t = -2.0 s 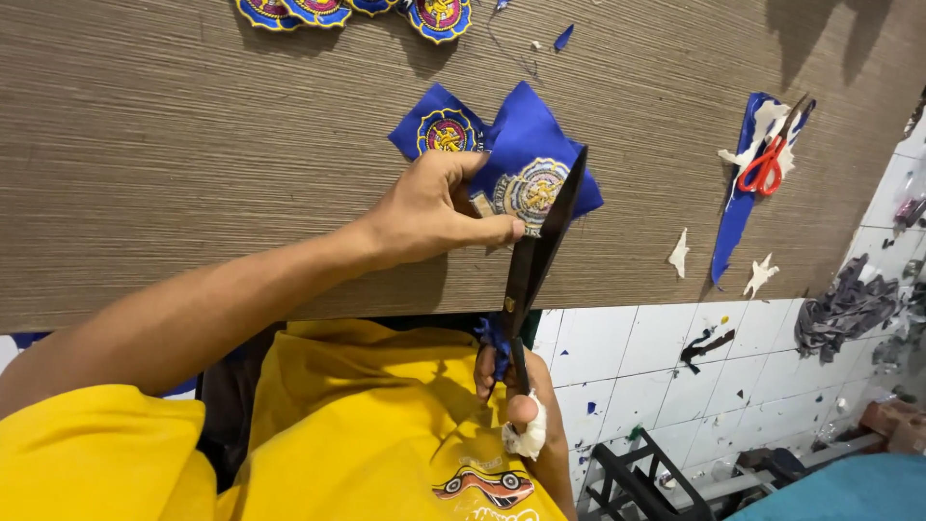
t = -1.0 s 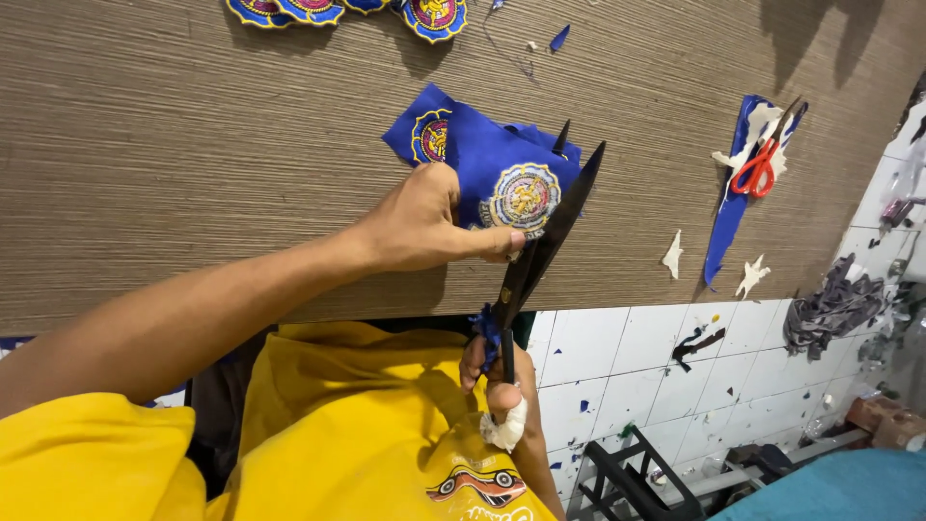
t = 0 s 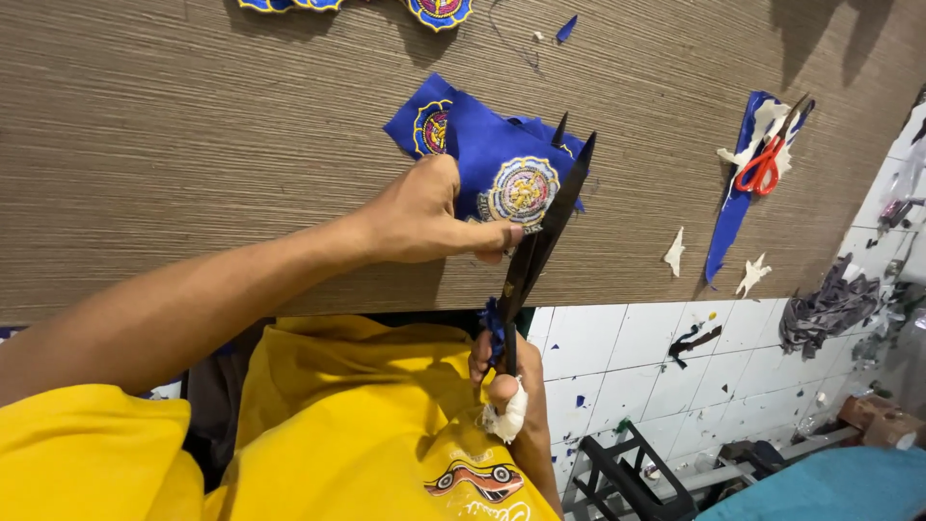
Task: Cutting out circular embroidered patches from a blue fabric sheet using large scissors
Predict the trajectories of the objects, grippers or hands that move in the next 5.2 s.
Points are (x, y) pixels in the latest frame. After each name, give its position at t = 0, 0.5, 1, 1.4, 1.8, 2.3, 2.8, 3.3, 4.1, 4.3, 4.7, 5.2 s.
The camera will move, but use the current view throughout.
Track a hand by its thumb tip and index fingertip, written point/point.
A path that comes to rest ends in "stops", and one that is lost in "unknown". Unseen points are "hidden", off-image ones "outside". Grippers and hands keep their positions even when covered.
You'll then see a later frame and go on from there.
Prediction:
embroidered patch on blue fabric, pale back side up: (517, 182) (512, 203) (512, 213) (514, 211) (512, 211) (510, 208) (498, 208) (500, 212) stops
left hand: (516, 237)/(507, 222) (523, 218)/(533, 187) (522, 227)/(520, 222) (523, 222)/(525, 217) (521, 222)/(517, 220) (518, 219)/(513, 220) (501, 217)/(505, 191) (507, 221)/(507, 215) (518, 225)/(498, 226) (517, 225)/(496, 227) (517, 229)/(507, 233) (518, 224)/(507, 227)
right hand: (510, 390)/(487, 361) (516, 399)/(484, 364) (512, 392)/(483, 362) (514, 383)/(486, 362) (513, 385)/(488, 362) (522, 384)/(496, 366) (520, 398)/(501, 376) (527, 403)/(499, 374) (521, 395)/(491, 366) (520, 390)/(492, 363) (520, 390)/(490, 358) (534, 396)/(497, 363)

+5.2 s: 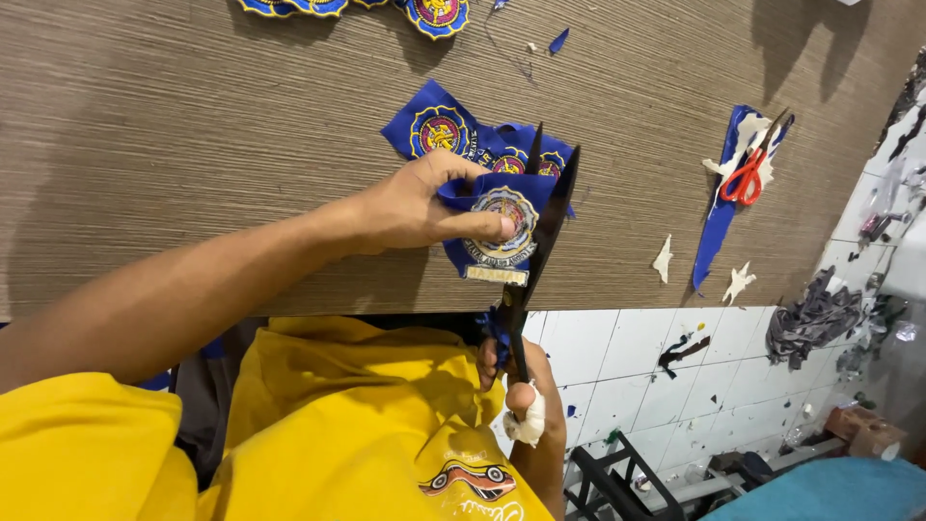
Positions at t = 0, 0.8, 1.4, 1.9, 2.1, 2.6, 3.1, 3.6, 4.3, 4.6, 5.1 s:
large black scissors: (519, 291) (522, 286) (523, 276) (535, 314) (525, 309) (518, 288) (515, 285) (514, 282) (517, 281) stops
embroidered patch on blue fabric, pale back side up: (501, 221) (501, 222) (508, 204) (512, 167) (511, 188) (501, 193) (500, 193) (499, 190) (500, 191) (500, 191) (498, 204)
left hand: (515, 229)/(504, 232) (516, 228)/(492, 236) (509, 239)/(510, 172) (516, 190)/(516, 170) (512, 214)/(497, 208) (515, 224)/(507, 214) (511, 224)/(505, 220) (510, 221)/(498, 218) (512, 222)/(506, 217) (512, 220)/(508, 218) (520, 229)/(483, 229)
right hand: (528, 399)/(491, 367) (532, 395)/(491, 362) (500, 364)/(487, 357) (540, 423)/(497, 399) (538, 427)/(499, 399) (532, 411)/(496, 387) (528, 407)/(490, 379) (528, 404)/(491, 379) (532, 404)/(491, 376) (530, 403)/(493, 376) (525, 398)/(487, 366)

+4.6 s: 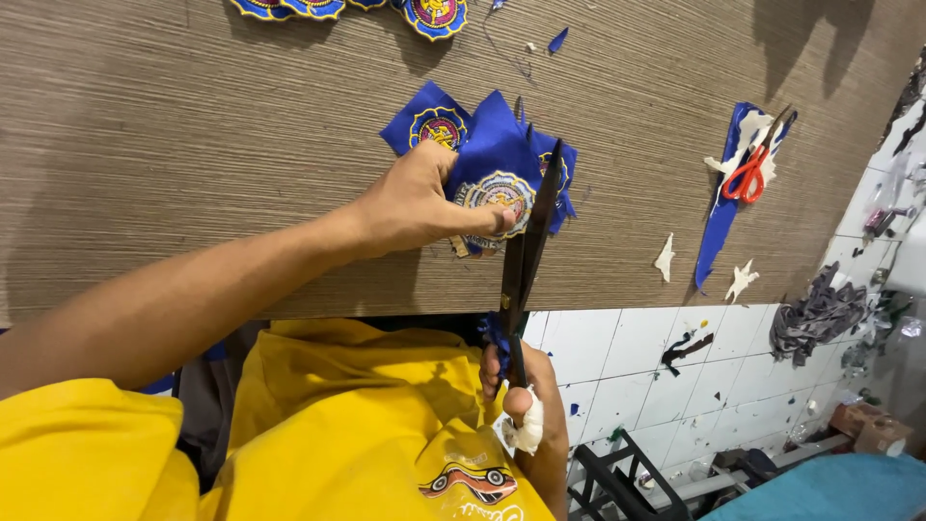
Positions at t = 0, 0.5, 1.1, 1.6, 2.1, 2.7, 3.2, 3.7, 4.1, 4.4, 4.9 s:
large black scissors: (515, 282) (517, 276) (517, 275) (513, 284) (515, 274) (514, 268) (516, 274) (513, 282) (508, 274) (509, 271) (515, 262)
embroidered patch on blue fabric, pale back side up: (498, 192) (496, 206) (493, 203) (480, 210) (486, 218) (483, 209) (480, 207) (475, 209) (474, 212) (473, 212) (487, 214)
left hand: (510, 221)/(506, 220) (519, 231)/(481, 231) (512, 227)/(518, 211) (483, 240)/(468, 231) (509, 223)/(485, 217) (507, 219)/(431, 198) (493, 216)/(431, 191) (496, 208)/(431, 199) (501, 212)/(428, 196) (501, 213)/(431, 198) (515, 214)/(432, 204)
right hand: (531, 405)/(494, 377) (525, 400)/(487, 368) (528, 397)/(491, 365) (522, 402)/(502, 375) (532, 394)/(494, 366) (522, 384)/(495, 361) (519, 387)/(504, 368) (538, 403)/(501, 370) (531, 397)/(493, 366) (526, 393)/(497, 362) (518, 387)/(487, 354)

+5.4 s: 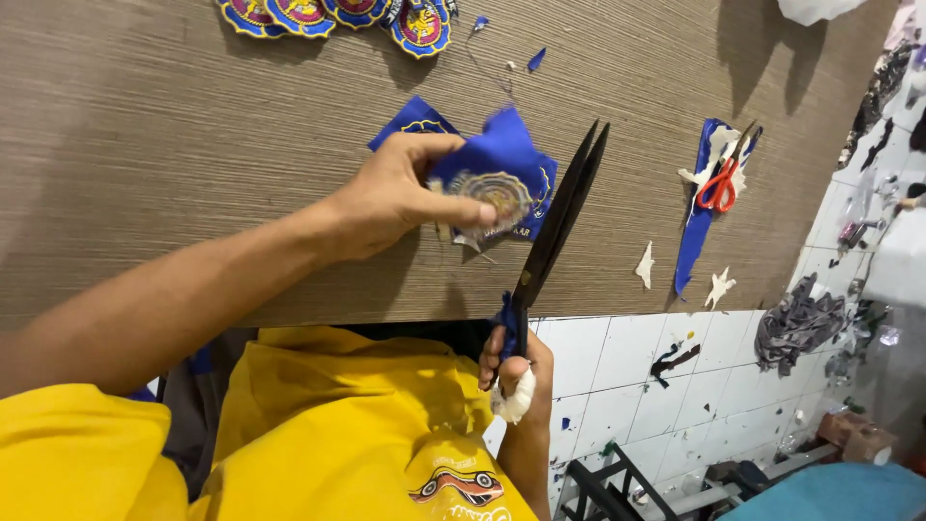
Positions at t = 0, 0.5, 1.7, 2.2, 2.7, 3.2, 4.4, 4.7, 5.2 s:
large black scissors: (532, 272) (509, 309) (506, 286) stops
embroidered patch on blue fabric, pale back side up: (492, 191) (486, 173) (484, 201) (482, 201) (484, 202) (488, 214) (485, 212) (486, 214) (483, 207)
left hand: (504, 222)/(501, 173) (495, 188)/(477, 178) (499, 216)/(491, 190) (497, 218)/(482, 197) (496, 215)/(482, 196) (501, 232)/(494, 213) (493, 227)/(475, 219) (499, 233)/(483, 223) (495, 226)/(473, 175)
right hand: (518, 369)/(490, 349) (521, 422)/(487, 402) (525, 405)/(484, 378) (527, 405)/(489, 382) (525, 402)/(489, 380) (521, 391)/(479, 372) (525, 406)/(492, 379) (517, 403)/(482, 377) (510, 366)/(492, 377)

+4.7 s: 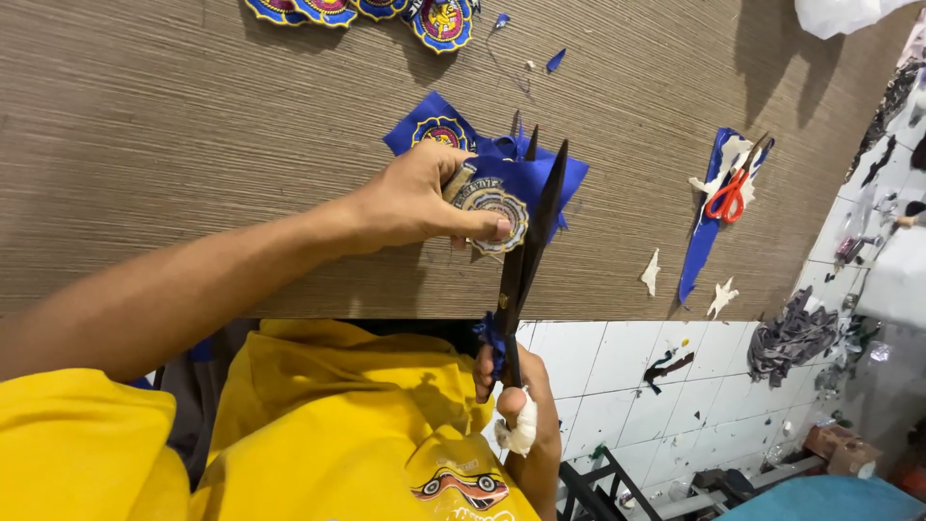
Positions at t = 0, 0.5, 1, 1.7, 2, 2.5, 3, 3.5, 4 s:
embroidered patch on blue fabric, pale back side up: (498, 213) (494, 205) (493, 201) (494, 210) (492, 203) (489, 192) (488, 211) (497, 218) (497, 225)
left hand: (510, 233)/(494, 221) (506, 226)/(486, 172) (507, 221)/(482, 187) (508, 230)/(503, 189) (506, 219)/(485, 200) (501, 203)/(507, 162) (504, 221)/(486, 204) (510, 224)/(493, 231) (514, 233)/(488, 243)
right hand: (521, 404)/(484, 376) (514, 367)/(494, 376) (527, 396)/(493, 373) (520, 390)/(485, 367) (513, 388)/(491, 367) (514, 393)/(494, 371) (520, 392)/(484, 358) (512, 380)/(484, 351) (527, 394)/(484, 358)

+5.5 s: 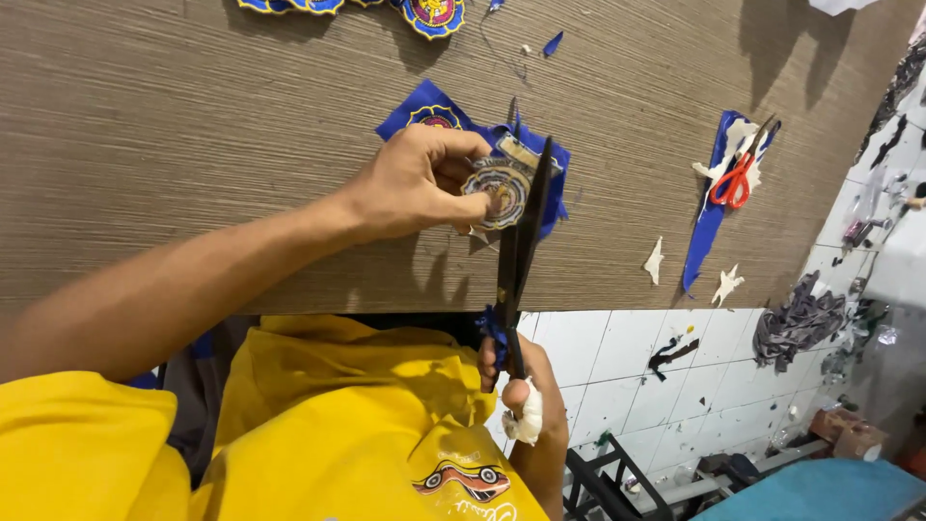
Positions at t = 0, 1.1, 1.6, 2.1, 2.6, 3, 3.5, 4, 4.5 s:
embroidered patch on blue fabric, pale back side up: (501, 190) (496, 192) (496, 192) (496, 201) (495, 201) (494, 199) (487, 200) (481, 192) (494, 205)
left hand: (493, 202)/(490, 194) (502, 208)/(472, 206) (500, 212)/(485, 196) (506, 218)/(504, 207) (505, 221)/(504, 214) (503, 218)/(491, 216) (490, 218)/(456, 217) (483, 200)/(436, 201) (499, 215)/(475, 217)
right hand: (530, 397)/(488, 365) (523, 391)/(483, 361) (524, 391)/(485, 359) (521, 382)/(487, 352) (523, 382)/(488, 351) (525, 383)/(493, 356) (518, 389)/(497, 360) stops

